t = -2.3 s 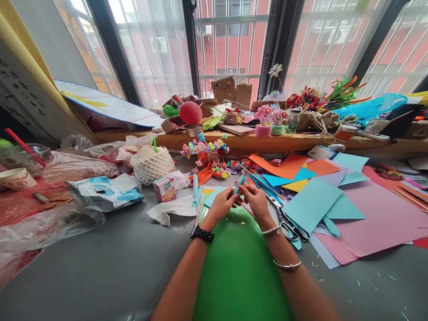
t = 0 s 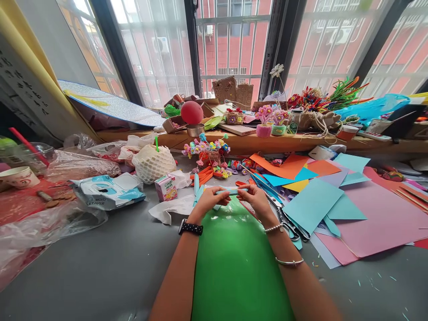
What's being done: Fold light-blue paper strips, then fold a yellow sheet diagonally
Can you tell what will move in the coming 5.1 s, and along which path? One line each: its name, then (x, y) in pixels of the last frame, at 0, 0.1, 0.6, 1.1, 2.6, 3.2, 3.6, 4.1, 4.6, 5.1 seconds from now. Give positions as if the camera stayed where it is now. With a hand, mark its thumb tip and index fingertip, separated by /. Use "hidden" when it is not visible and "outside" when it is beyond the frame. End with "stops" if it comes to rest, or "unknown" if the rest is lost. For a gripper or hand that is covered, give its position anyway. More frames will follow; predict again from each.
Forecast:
narrow folded light-blue paper strip: (229, 192) (228, 191) (201, 182) (202, 182) (202, 186) stops
small light-blue paper rectangle with creases: (214, 198) (214, 198) (214, 198) (218, 201) (230, 191) (232, 192) (234, 192) (238, 194) stops
left hand: (232, 192)/(230, 196) (231, 191)/(229, 194) (201, 184)/(202, 187) (200, 184)/(201, 186) (229, 187)/(228, 187) (235, 189)/(234, 191) (236, 189)/(234, 191) (241, 193)/(242, 190) (242, 195)/(243, 189) (243, 196)/(243, 189)
right hand: (238, 191)/(238, 189) (237, 189)/(238, 188) (224, 207)/(221, 193) (227, 204)/(222, 203) (241, 186)/(239, 186) (237, 189)/(234, 186) (237, 189)/(234, 186) (239, 188)/(238, 187) (242, 185)/(239, 186) (242, 186)/(240, 187)

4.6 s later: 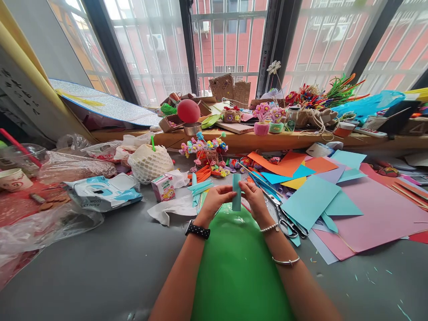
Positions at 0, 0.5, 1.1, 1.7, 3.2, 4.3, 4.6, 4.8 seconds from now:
small light-blue paper rectangle with creases: (237, 193) (238, 193) (238, 193) (237, 193) (229, 186) (233, 194) (237, 198) (238, 198)
left hand: (239, 194)/(240, 188) (240, 195)/(241, 188) (239, 195)/(241, 188) (239, 195)/(238, 192) (230, 187)/(228, 187) (234, 190)/(233, 189) (239, 194)/(237, 194) (239, 195)/(237, 195)
right hand: (240, 184)/(237, 185) (240, 184)/(237, 185) (241, 184)/(239, 186) (240, 185)/(238, 187) (232, 192)/(232, 194) (238, 186)/(236, 188) (241, 184)/(239, 184) (241, 184)/(240, 185)

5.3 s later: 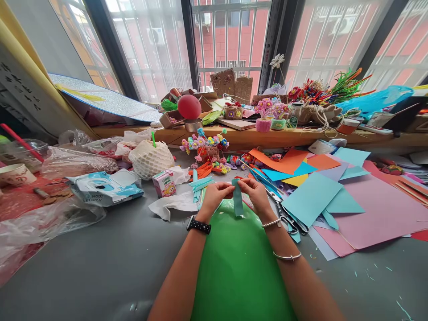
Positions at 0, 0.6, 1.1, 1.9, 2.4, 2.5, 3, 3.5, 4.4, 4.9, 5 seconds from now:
small light-blue paper rectangle with creases: (237, 198) (237, 200) (239, 199) (238, 197) (234, 191) (231, 188) (223, 181) (234, 182) (231, 174) stops
left hand: (238, 189)/(236, 189) (236, 186)/(234, 186) (235, 184)/(232, 186) (232, 183)/(232, 184) (233, 183)/(231, 185) (231, 181)/(229, 184) (220, 176)/(218, 177) (236, 185)/(233, 188) stops

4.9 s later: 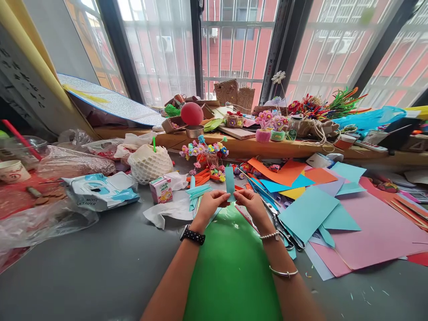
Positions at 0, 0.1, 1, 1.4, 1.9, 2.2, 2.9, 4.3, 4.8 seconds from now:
small light-blue paper rectangle with creases: (230, 183) (230, 183) (229, 193) (231, 193) (229, 192) (230, 192) (228, 190) (241, 188) (232, 192)
left hand: (233, 195)/(230, 197) (233, 195)/(231, 197) (228, 194)/(229, 195) (228, 195)/(228, 195) (226, 194)/(227, 194) (226, 194)/(226, 194) (219, 189)/(220, 185) (215, 188)/(216, 188) (225, 194)/(224, 194)
right hand: (235, 193)/(233, 196) (235, 194)/(234, 196) (233, 195)/(231, 195) (236, 194)/(233, 195) (239, 192)/(238, 189) (238, 193)/(236, 193) (241, 192)/(239, 192) (248, 190)/(245, 192) (241, 193)/(238, 194)

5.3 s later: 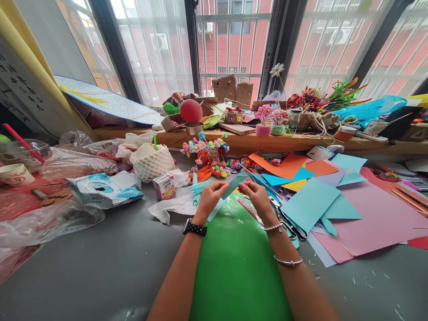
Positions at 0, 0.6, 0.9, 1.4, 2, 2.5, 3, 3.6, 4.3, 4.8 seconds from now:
small light-blue paper rectangle with creases: (234, 185) (233, 190) (233, 190) (235, 191) (233, 193) (233, 195) (233, 196) stops
left hand: (229, 184)/(230, 187) (237, 193)/(234, 183) (238, 194)/(236, 184) (240, 195)/(236, 185) (234, 188)/(236, 185) (233, 187)/(234, 186) (234, 187)/(235, 188) (231, 184)/(228, 192) (232, 185)/(233, 186) (236, 189)/(237, 191)
right hand: (242, 184)/(238, 187) (238, 187)/(238, 189) (236, 187)/(235, 189) (240, 185)/(238, 186) (242, 186)/(239, 176) (240, 187)/(237, 176) (240, 185)/(239, 178) (240, 189)/(231, 179) (248, 182)/(241, 179) (242, 184)/(235, 185)

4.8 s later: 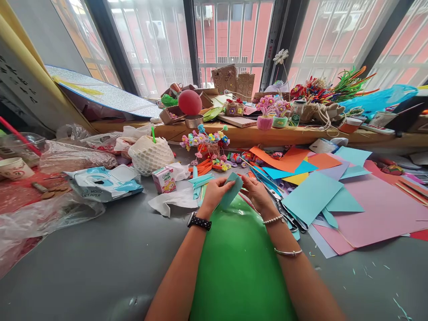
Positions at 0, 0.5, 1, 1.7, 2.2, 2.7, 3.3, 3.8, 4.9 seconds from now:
small light-blue paper rectangle with creases: (231, 191) (231, 193) (232, 194) (231, 195) (231, 195) (230, 195) (230, 194) (230, 194) (228, 170)
right hand: (242, 177)/(235, 178) (239, 181)/(238, 182) (238, 181)/(238, 183) (241, 178)/(238, 183) (240, 181)/(238, 184) (239, 182)/(237, 185) (239, 180)/(238, 186) (238, 179)/(238, 189) (240, 178)/(243, 184)

